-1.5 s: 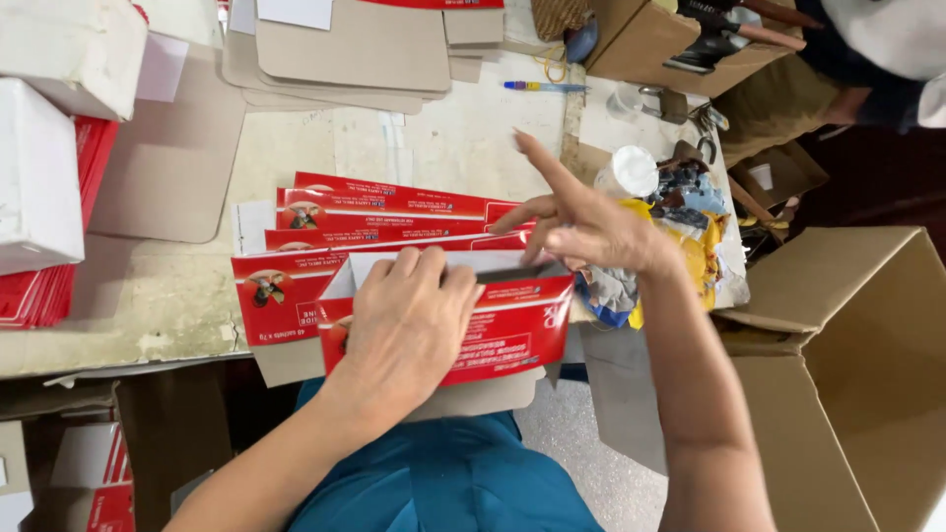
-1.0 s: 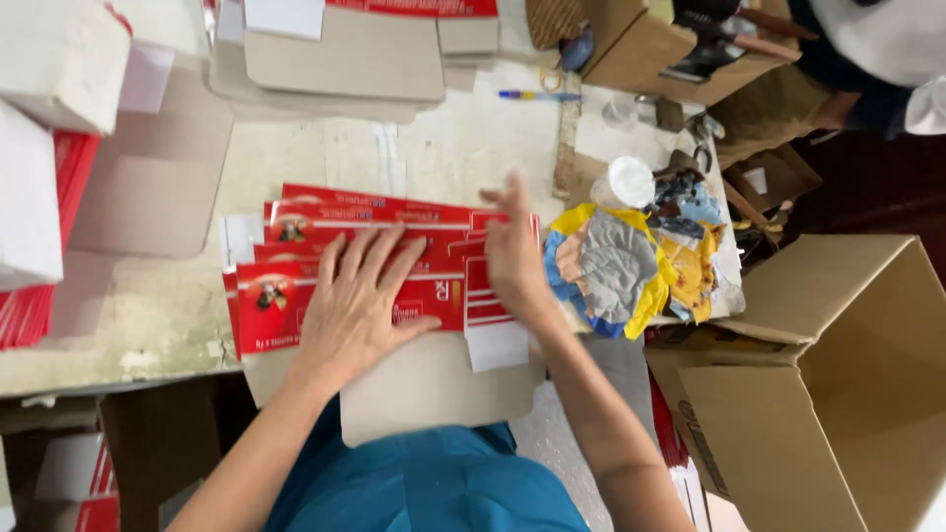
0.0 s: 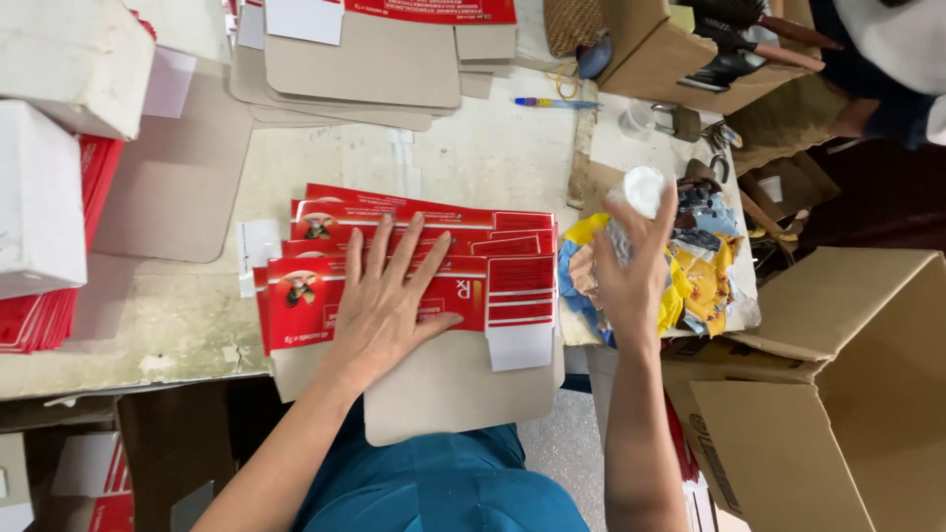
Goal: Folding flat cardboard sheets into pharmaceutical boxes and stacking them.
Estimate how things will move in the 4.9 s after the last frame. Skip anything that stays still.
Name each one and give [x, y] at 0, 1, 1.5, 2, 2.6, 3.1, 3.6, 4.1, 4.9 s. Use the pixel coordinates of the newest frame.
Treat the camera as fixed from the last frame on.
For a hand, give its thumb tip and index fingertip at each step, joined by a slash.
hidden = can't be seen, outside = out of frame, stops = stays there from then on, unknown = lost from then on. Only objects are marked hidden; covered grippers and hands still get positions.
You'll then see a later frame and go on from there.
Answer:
red and white cardboard carton: [377, 37] [410, 289] [527, 294] [492, 305] [403, 303] [443, 298] [431, 305] stops
left hand: [459, 325]/[442, 234] [441, 300]/[417, 238] [353, 239]/[337, 184] [298, 221]/[328, 193] [291, 255]/[266, 200] [398, 313]/[312, 238] [395, 322]/[319, 248] [396, 318]/[318, 246] [399, 310]/[326, 275]
right hand: [586, 238]/[647, 188] [518, 268]/[529, 191] [697, 234]/[791, 164] [602, 247]/[657, 157] [483, 274]/[540, 206] [526, 256]/[577, 193] [687, 217]/[663, 187] [580, 233]/[573, 211] [408, 250]/[376, 223]

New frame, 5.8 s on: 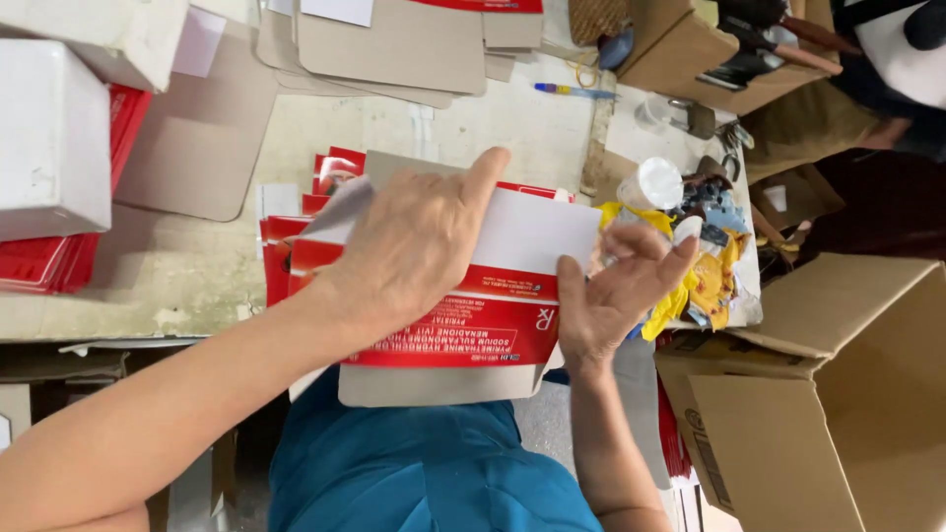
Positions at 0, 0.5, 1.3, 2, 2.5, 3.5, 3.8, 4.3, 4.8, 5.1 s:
red and white cardboard carton: [451, 288] [500, 308] [438, 290] [281, 280] stops
red and white cardboard carton: [406, 33] [406, 33] [406, 33] outside [433, 260] [419, 279] [415, 285] [440, 283] stops
left hand: [465, 225]/[479, 165] [502, 319]/[480, 323] [406, 240]/[384, 216] [451, 264]/[430, 190] [384, 219]/[382, 178] [264, 203]/[302, 183] [321, 233]/[286, 164] [403, 296]/[330, 207] [397, 293]/[331, 209] [400, 292]/[332, 222]
right hand: [565, 267]/[677, 225] [496, 257]/[488, 120] [515, 230]/[529, 183] [424, 80]/[386, 26] [571, 208]/[649, 132] [539, 248]/[605, 179] [494, 259]/[560, 197] [556, 240]/[603, 182] [609, 238]/[589, 216] [597, 231]/[596, 217]

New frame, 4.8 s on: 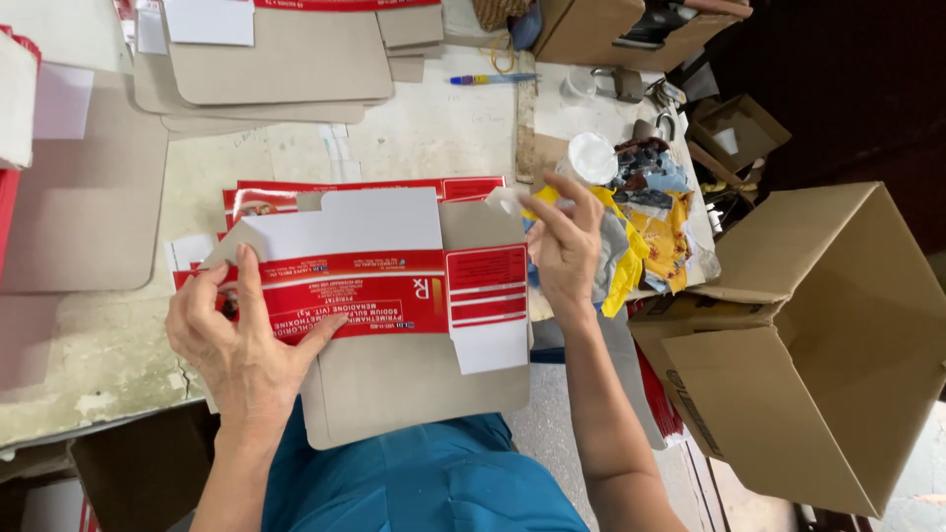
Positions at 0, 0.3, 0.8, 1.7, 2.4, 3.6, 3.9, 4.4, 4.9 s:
red and white cardboard carton: [377, 307] [376, 303] [361, 310] [371, 345] [404, 344] [359, 313] [359, 313] [359, 313] hidden
red and white cardboard carton: [293, 41] [293, 41] [293, 41] [293, 41] [293, 41] [270, 51] [355, 277] [447, 309] [361, 309]
left hand: [343, 323]/[246, 255] [345, 321]/[251, 267] [343, 320]/[258, 298] [405, 341]/[375, 321] [412, 312]/[393, 310] [403, 290]/[360, 213] [344, 268]/[326, 224] [296, 253]/[254, 194] [183, 274]/[227, 235]
right hand: [547, 225]/[522, 207] [531, 222]/[525, 210] [321, 268]/[257, 251] [441, 328]/[437, 203] [474, 235]/[457, 122] [362, 141]/[286, 90] [477, 240]/[515, 141] [597, 261]/[691, 150] [461, 256]/[516, 177]

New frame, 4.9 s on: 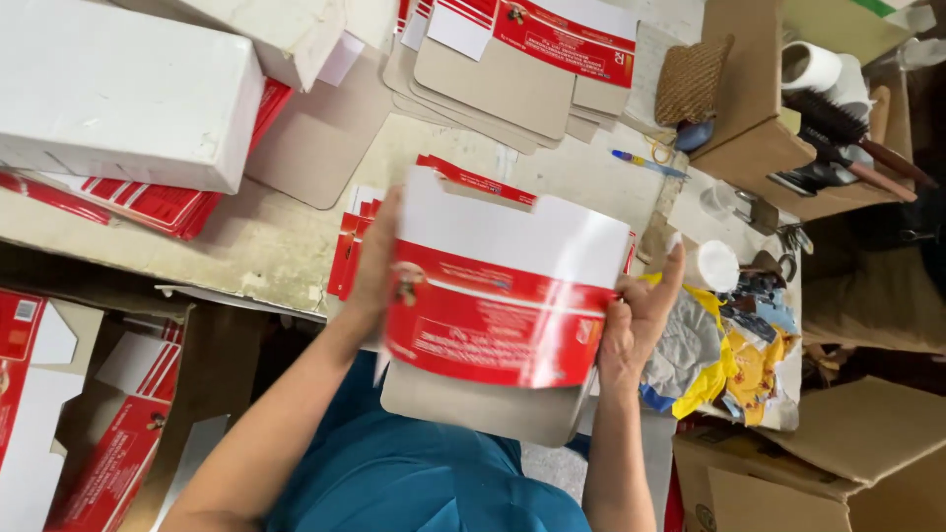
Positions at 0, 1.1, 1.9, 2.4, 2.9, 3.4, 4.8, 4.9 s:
red and white cardboard carton: [503, 303] [521, 310] [516, 308] [532, 310] [531, 311] [542, 306] [498, 332] [494, 334]
left hand: [399, 211]/[427, 197] [463, 317]/[447, 233] [470, 314]/[452, 228] [481, 309]/[441, 257] [513, 303]/[544, 249] [578, 317]/[567, 295] [491, 292]/[467, 271] [499, 304]/[486, 261]
right hand: [600, 299]/[675, 255] [742, 316]/[733, 276] [687, 307]/[677, 275] [509, 274]/[486, 222] [633, 316]/[728, 298] [582, 338]/[630, 235] [597, 286]/[641, 239] [603, 288]/[649, 252]

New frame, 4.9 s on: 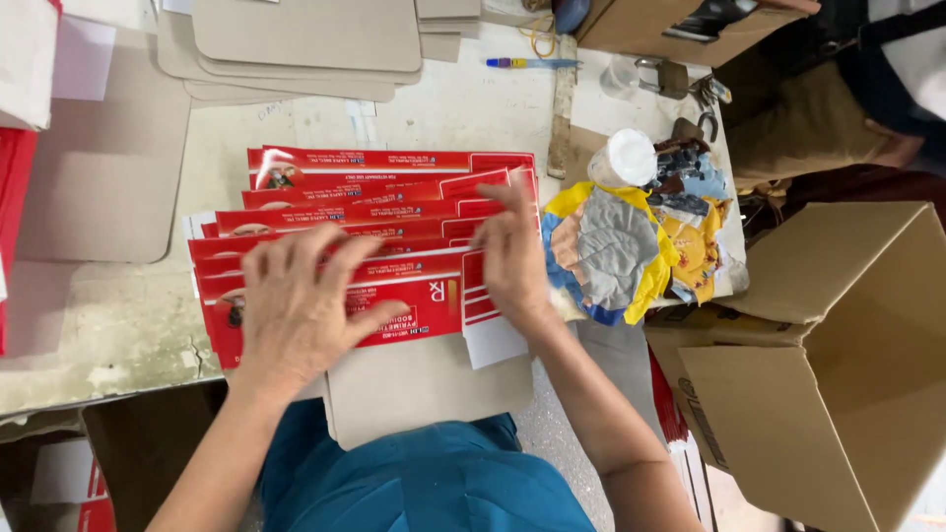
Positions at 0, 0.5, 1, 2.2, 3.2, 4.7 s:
red and white cardboard carton: [310, 30] [310, 30] [310, 30] outside [458, 294] [412, 283]
left hand: [386, 288]/[352, 248] [409, 312]/[388, 245] [414, 306]/[382, 218] [387, 279]/[361, 206] [299, 238]/[256, 174] [362, 316]/[276, 243]
right hand: [496, 224]/[523, 171] [515, 264]/[502, 216] [551, 233]/[609, 179] [324, 77]/outside [642, 234]/[739, 141] [480, 244]/[555, 152]

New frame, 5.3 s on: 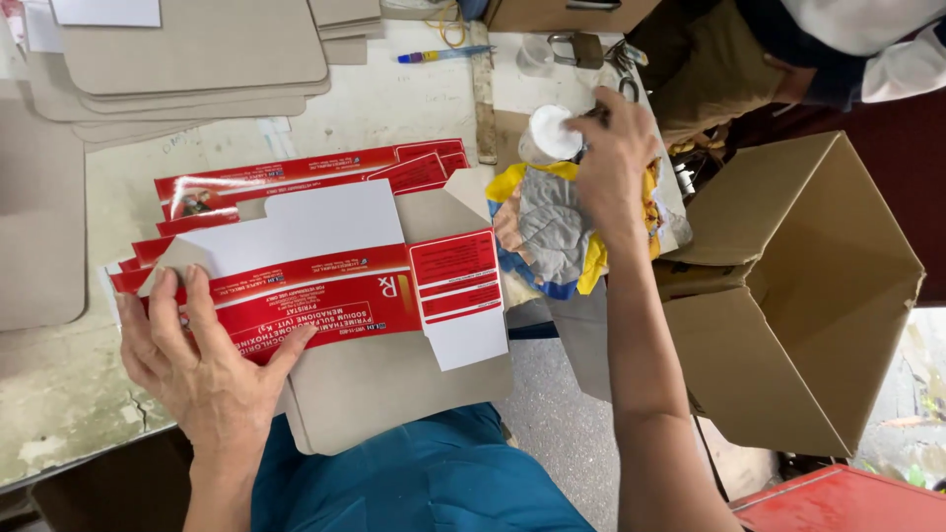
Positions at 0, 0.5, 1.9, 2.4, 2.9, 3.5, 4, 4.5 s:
red and white cardboard carton: [347, 303] [343, 306] [320, 324] [327, 346] [354, 358] [277, 334] [296, 336] [296, 336]
red and white cardboard carton: [200, 38] [200, 38] [200, 38] [200, 38] [200, 38] [200, 38] [199, 9] [299, 259]
left hand: [316, 334]/[199, 279] [314, 331]/[199, 275] [299, 265]/[308, 168] [360, 363]/[335, 362] [360, 329]/[339, 321] [340, 303]/[289, 213] [348, 296]/[292, 215] [319, 277]/[284, 226]
right hand: [583, 156]/[559, 140] [501, 204]/[473, 185] [473, 252]/[568, 185] [372, 296]/[327, 143] [391, 277]/[323, 144] [341, 198]/[323, 118] [244, 115]/[163, 24] [401, 298]/[390, 227]

